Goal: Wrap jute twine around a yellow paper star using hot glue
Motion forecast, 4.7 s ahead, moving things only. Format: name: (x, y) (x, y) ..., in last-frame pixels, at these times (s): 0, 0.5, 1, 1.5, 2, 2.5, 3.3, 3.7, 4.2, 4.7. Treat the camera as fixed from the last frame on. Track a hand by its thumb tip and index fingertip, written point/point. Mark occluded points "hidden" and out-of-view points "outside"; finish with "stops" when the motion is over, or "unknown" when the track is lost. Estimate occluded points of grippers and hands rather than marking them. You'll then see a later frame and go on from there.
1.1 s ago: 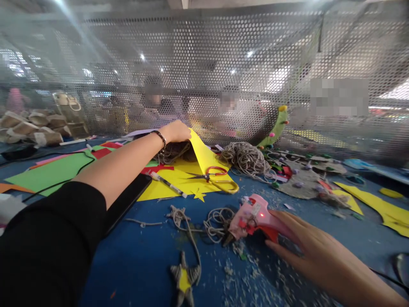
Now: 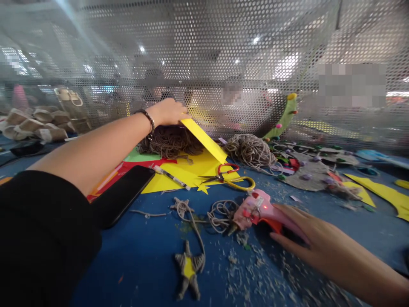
pink hot glue gun: (257, 210) (256, 209) (278, 201) (274, 167) (240, 160) (237, 162) (227, 164) (225, 166) (243, 155) (249, 151)
yellow paper sheet with cut corner: (204, 140) (179, 151) stops
long translucent glue stick: hidden hidden hidden (231, 171) (217, 168) (214, 174) (196, 224) (222, 232) (382, 224) outside
loose tangle of jute twine: (222, 215) (222, 215) (225, 212) (231, 186) (223, 182) (223, 168) (223, 145) (213, 152) (206, 158) (202, 170)
left hand: (180, 121)/(187, 120) (143, 145)/(144, 139) (129, 152)/(133, 146) (204, 172)/(213, 161) (187, 162)/(205, 159) (190, 180)/(196, 186) (210, 184)/(216, 202) (219, 190)/(233, 216) (199, 177)/(193, 182) (201, 173)/(201, 173)
right hand: (271, 232)/(267, 207) (269, 229)/(265, 210) (290, 212)/(290, 213) (279, 179)/(292, 179) (258, 167)/(263, 161) (262, 165)/(255, 159) (245, 169)/(238, 159) (252, 168)/(236, 157) (254, 164)/(253, 148) (255, 165)/(259, 160)

